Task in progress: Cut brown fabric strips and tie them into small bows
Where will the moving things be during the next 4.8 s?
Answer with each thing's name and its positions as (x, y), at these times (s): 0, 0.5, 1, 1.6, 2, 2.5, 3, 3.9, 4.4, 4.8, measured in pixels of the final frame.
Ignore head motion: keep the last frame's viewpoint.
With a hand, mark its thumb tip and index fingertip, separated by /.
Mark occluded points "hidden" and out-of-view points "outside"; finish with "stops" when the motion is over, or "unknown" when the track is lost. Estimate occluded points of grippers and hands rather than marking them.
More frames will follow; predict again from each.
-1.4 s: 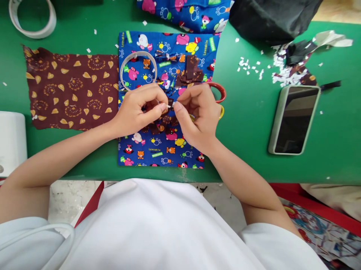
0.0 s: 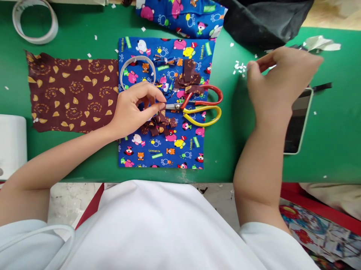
left hand: (166, 105)/(161, 104) (160, 97)/(160, 98) (159, 98)/(159, 99) (163, 106)/(169, 106) (166, 103)/(165, 99) (165, 107)/(165, 100) (164, 104)/(166, 103) (164, 105)/(163, 101) (165, 106)/(164, 103) (165, 107)/(166, 104)
right hand: (251, 73)/(249, 69) (171, 104)/(175, 104) (161, 107)/(166, 108) (165, 107)/(169, 109) (161, 117)/(163, 115) (166, 109)/(164, 108) (165, 110)/(164, 105) (167, 105)/(167, 102) stops

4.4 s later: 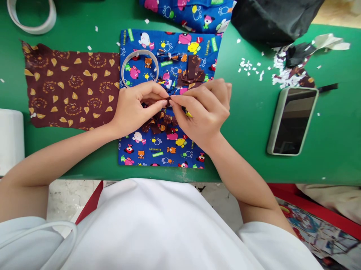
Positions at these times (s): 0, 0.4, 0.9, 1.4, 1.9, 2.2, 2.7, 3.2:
left hand: (167, 103)/(166, 100) (168, 104)/(169, 101) (170, 106)/(170, 103) (170, 107)/(167, 103) (166, 104)/(165, 107) (167, 108)/(165, 110) stops
right hand: (170, 101)/(170, 100) (170, 101)/(171, 98) (169, 103)/(171, 106) (170, 104)/(169, 105) (213, 82)/(216, 76) (294, 107)/(321, 89) (286, 143)/(295, 133) (280, 142)/(296, 130)

